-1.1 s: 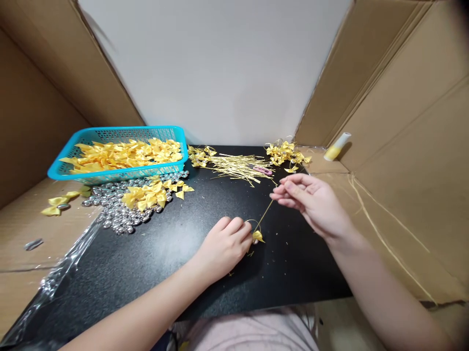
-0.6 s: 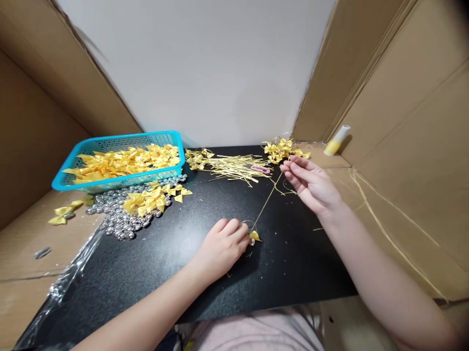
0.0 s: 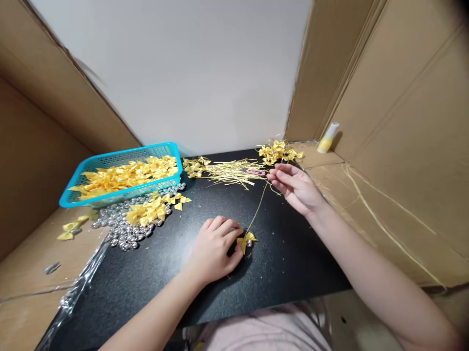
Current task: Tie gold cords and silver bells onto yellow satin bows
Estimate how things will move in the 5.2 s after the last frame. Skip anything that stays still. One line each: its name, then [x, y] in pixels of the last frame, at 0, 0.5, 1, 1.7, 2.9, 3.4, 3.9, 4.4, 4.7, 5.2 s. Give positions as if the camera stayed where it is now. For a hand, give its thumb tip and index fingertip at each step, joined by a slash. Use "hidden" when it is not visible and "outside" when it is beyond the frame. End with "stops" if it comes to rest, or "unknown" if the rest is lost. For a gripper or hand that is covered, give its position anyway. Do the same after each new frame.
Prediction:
yellow satin bow with silver bell: [248, 240] [252, 237] [253, 237] [247, 242] [230, 237] [235, 234] [237, 234] [237, 238] [237, 228] [244, 232]
thin gold cord: [259, 205] [262, 203] [266, 201] [245, 204] [237, 211] [236, 216] [239, 213] [239, 219] stops
left hand: [242, 242]/[244, 238] [250, 254]/[254, 238] [248, 251]/[256, 238] [245, 219]/[251, 229] [232, 211]/[233, 226] [230, 215]/[237, 229] [236, 220]/[240, 236] [238, 223]/[238, 242] [237, 216]/[244, 223] [239, 216]/[241, 221]
right hand: [275, 172]/[278, 167] [282, 173]/[283, 166] [289, 172]/[289, 165] [261, 189]/[263, 186] [244, 210]/[246, 215] [246, 207]/[236, 211] [238, 212]/[234, 205] [238, 224]/[235, 222] [238, 219]/[240, 222] [241, 221]/[241, 226]

